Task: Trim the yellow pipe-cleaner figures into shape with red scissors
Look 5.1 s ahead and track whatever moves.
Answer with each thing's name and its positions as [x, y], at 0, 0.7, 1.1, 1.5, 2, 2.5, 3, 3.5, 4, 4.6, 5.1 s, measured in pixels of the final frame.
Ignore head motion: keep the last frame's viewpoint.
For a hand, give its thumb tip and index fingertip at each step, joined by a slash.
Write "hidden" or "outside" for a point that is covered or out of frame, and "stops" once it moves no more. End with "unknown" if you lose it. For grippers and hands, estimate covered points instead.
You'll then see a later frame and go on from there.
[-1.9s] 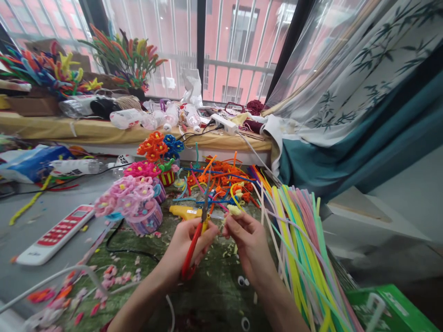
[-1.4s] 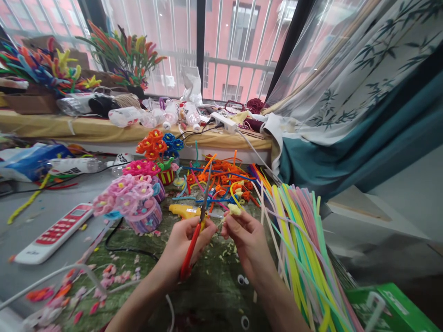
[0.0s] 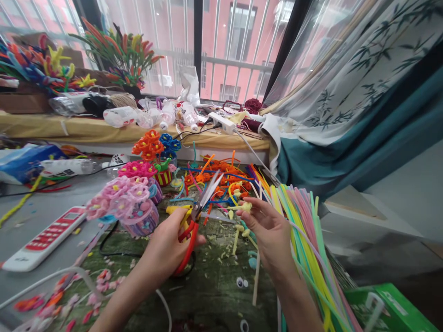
red and yellow handled scissors: [196, 214] [198, 222] [198, 222] [198, 224] [196, 226] [195, 227] [195, 227] [199, 222] [196, 219] [194, 219] [198, 225]
left hand: [200, 234]/[192, 229] [197, 233]/[187, 233] [197, 234]/[186, 236] [196, 234]/[183, 240] [191, 236]/[181, 241] [192, 236]/[178, 245] [189, 236]/[176, 246] [192, 242]/[187, 239] [187, 226]/[182, 218] [193, 229]/[182, 226] [187, 236]/[187, 224]
right hand: [240, 213]/[246, 201] [250, 210]/[255, 199] [249, 211]/[254, 201] [250, 211]/[254, 200] [249, 213]/[253, 201] [247, 212]/[251, 201] [247, 212]/[250, 201] stops

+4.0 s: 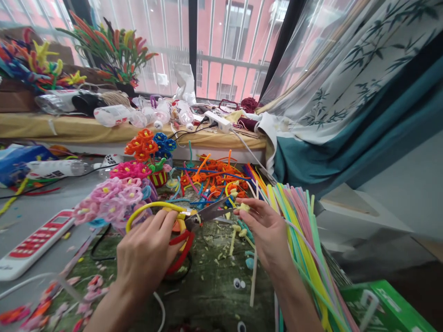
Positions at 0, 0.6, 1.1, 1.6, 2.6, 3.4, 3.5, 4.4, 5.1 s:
red and yellow handled scissors: [192, 220] [190, 221] [194, 226] [192, 226] [193, 228] [194, 227] [194, 227] [194, 232] [191, 225]
left hand: [182, 228]/[177, 220] [189, 231]/[177, 229] [183, 238]/[182, 226] [178, 237]/[180, 228] [178, 235]/[181, 224] [176, 236]/[182, 225] [177, 237]/[182, 228] [192, 245]/[181, 248] [189, 237]/[180, 240]

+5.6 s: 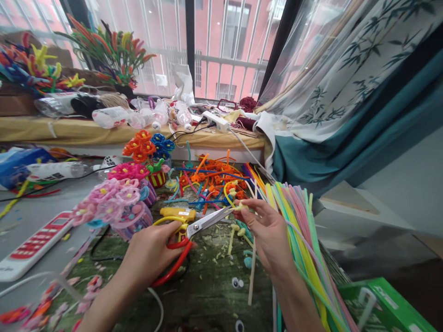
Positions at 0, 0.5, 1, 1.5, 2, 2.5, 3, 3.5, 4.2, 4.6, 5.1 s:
red and yellow handled scissors: [192, 230] [192, 230] [192, 230] [191, 230] [191, 230] [189, 222] [187, 221] [196, 227] [181, 203] [185, 190] [197, 186]
small pale yellow pipe-cleaner figure: [239, 207] [239, 208] [240, 208] [238, 209] [239, 208] [240, 207] [243, 205] [242, 206] [221, 195] [217, 186] [238, 184]
left hand: [190, 240]/[175, 245] [191, 242]/[177, 245] [189, 242]/[175, 247] [187, 241]/[174, 248] [186, 239]/[174, 246] [187, 237]/[178, 237] [189, 236]/[175, 235] [199, 237]/[184, 245] [207, 206]/[199, 219] [209, 204]/[191, 209] [199, 194]/[186, 198]
right hand: [241, 208]/[244, 204] [242, 209]/[244, 205] [243, 209]/[244, 205] [241, 209]/[244, 205] [242, 208]/[244, 205] [241, 209]/[245, 207] [245, 207]/[248, 202] [240, 209]/[246, 202] [222, 201]/[227, 193] [214, 191]/[208, 182] [231, 190]/[230, 183]

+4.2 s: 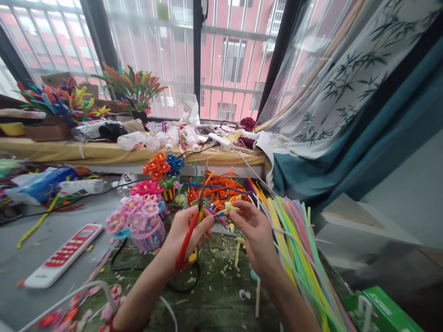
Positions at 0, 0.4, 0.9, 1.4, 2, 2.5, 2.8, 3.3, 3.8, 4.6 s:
red and yellow handled scissors: [197, 214] [200, 203] [208, 199] [204, 205] [205, 207] [202, 199] [209, 199] [202, 196] [200, 196] [201, 190]
small pale yellow pipe-cleaner figure: [229, 207] [226, 200] [242, 198] [253, 192] [259, 190] [260, 182] [243, 186] [228, 192] [229, 190] [261, 179]
left hand: [218, 216]/[211, 228] [220, 214]/[205, 219] [210, 206]/[199, 210] [201, 210]/[198, 205] [200, 215]/[197, 209] [205, 208]/[196, 208] [227, 201]/[219, 210] [220, 198]/[221, 224] [219, 200]/[219, 222] [211, 208]/[199, 204]
right hand: [230, 212]/[234, 205] [224, 204]/[218, 197] [237, 203]/[235, 197] [249, 196]/[246, 188] [252, 193]/[251, 183] [256, 183]/[250, 180] [243, 190]/[240, 186] [232, 197]/[226, 196] [235, 195]/[228, 193] [261, 182]/[262, 182]

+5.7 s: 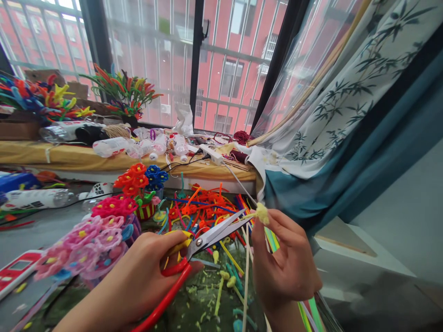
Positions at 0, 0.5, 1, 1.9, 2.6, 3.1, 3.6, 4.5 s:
left hand: [191, 269]/[178, 273] [199, 266]/[183, 273] [202, 267]/[179, 277] [202, 267]/[178, 278] [194, 269]/[172, 276] [196, 267]/[172, 276] stops

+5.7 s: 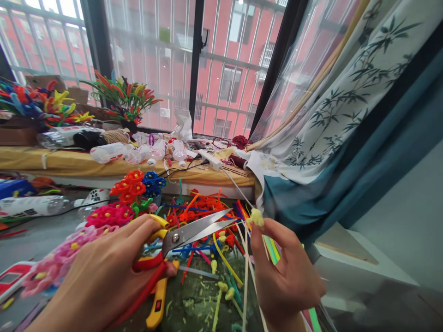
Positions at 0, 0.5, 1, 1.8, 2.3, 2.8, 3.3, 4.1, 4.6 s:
red and yellow handled scissors: [171, 240] [180, 247] [184, 253] [185, 255] [184, 254] [183, 250] [185, 253] [184, 250] [181, 244]
left hand: [162, 258]/[160, 235] [175, 263]/[169, 240] [184, 270]/[164, 275] [182, 268]/[162, 277] [182, 266]/[157, 280] [172, 268]/[170, 260] [178, 273]/[171, 265] [183, 268]/[166, 275] [172, 266]/[173, 256]

